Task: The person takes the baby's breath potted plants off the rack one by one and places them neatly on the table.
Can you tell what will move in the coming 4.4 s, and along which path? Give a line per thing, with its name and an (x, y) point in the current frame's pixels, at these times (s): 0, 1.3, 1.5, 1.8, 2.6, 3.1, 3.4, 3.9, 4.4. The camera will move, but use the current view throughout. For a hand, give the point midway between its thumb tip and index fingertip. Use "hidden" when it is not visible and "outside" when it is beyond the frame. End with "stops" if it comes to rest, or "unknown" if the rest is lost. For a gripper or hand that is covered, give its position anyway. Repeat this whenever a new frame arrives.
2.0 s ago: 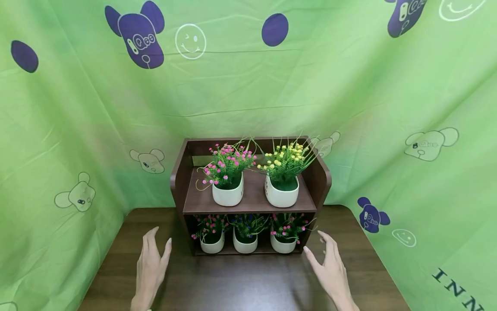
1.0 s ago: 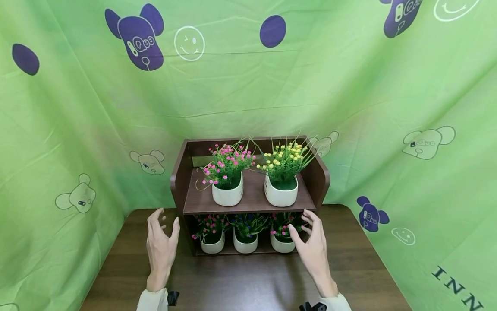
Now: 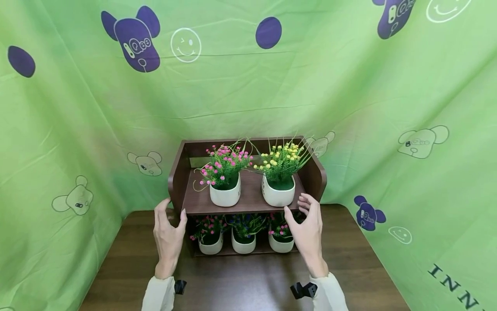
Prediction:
yellow baby's breath in white pot: (280, 179) (279, 177) (279, 177) (280, 177) (289, 183) (299, 196) (306, 206) (321, 221) (333, 234)
right hand: (307, 201) (294, 183) (293, 183) (293, 184) (301, 192) (313, 207) (320, 218) (337, 236) (349, 249)

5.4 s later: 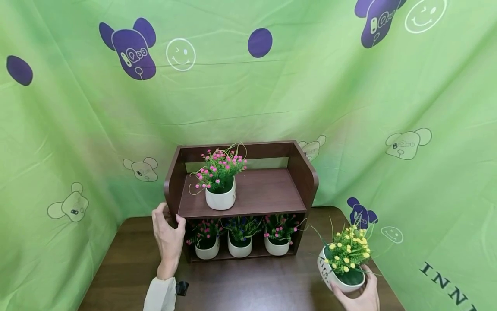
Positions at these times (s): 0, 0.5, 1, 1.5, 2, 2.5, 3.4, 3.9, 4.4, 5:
yellow baby's breath in white pot: (344, 262) (348, 272) (347, 275) (346, 276) (347, 279) (348, 280) stops
right hand: (360, 275) (363, 285) (363, 287) (363, 289) (361, 289) (364, 292) (366, 295) unknown

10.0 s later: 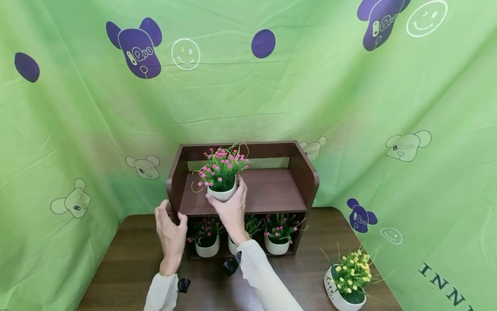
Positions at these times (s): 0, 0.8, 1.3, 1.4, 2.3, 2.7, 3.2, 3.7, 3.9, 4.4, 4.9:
pink baby's breath in white pot: (222, 178) (224, 178) (228, 180) (229, 180) (245, 187) (256, 191) (269, 199) (283, 213) (285, 218) (293, 228) (302, 246)
right hand: (237, 184) (237, 186) (240, 188) (241, 188) (258, 197) (268, 202) (282, 211) (295, 226) (297, 231) (305, 242) (313, 261)

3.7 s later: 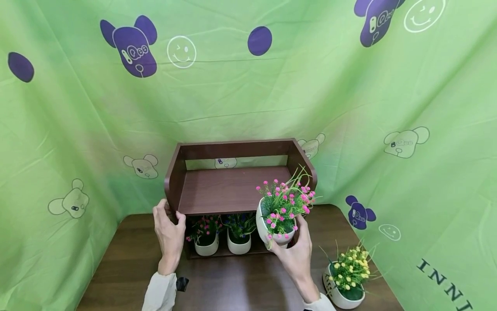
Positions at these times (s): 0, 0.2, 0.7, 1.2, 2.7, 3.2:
pink baby's breath in white pot: (281, 212) (284, 216) (291, 227) (300, 244) (304, 267) (303, 272)
right hand: (293, 224) (296, 229) (304, 240) (312, 258) (318, 281) (318, 285)

